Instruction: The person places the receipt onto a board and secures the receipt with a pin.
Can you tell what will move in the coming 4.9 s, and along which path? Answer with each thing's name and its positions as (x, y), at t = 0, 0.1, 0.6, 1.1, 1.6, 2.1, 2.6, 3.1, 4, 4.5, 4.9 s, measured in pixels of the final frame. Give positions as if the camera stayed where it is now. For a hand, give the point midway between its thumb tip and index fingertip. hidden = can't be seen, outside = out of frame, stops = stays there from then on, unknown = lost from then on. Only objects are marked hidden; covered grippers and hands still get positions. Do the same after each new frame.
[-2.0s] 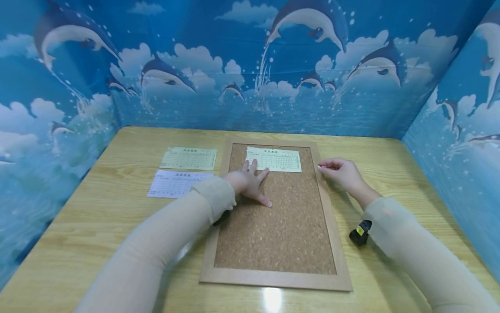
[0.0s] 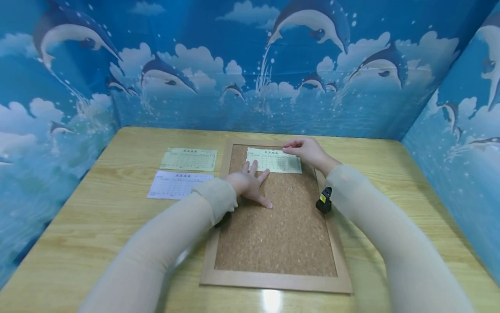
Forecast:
small metal thumbtack: (284, 148) (283, 146) (276, 144) (275, 145) (274, 147) stops
right hand: (282, 148) (282, 147) (276, 144) (273, 145) (273, 147) stops

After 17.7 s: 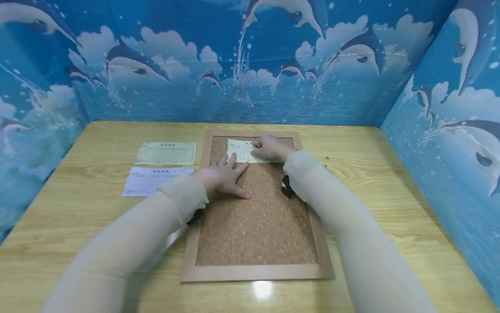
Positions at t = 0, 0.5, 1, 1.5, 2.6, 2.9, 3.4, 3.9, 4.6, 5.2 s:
right hand: (249, 147) (250, 149) (254, 161) (245, 167) (215, 182) (206, 181) (197, 183) (192, 185) stops

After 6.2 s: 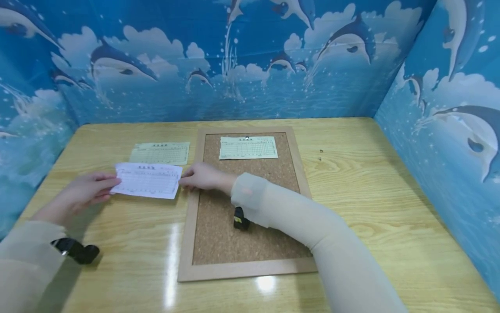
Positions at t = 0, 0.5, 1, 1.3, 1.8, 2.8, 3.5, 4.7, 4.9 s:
white paper receipt: (147, 180) (152, 182) (152, 183) (155, 183) (160, 184) (171, 183) (180, 180) (203, 174) (206, 174)
left hand: (120, 180) (126, 185) (125, 188) (125, 190) (129, 189) (141, 190) (148, 186) (170, 178) (173, 178)
right hand: (178, 183) (183, 183) (183, 182) (186, 179) (192, 180) (204, 178) (212, 177) (234, 170) (237, 170)

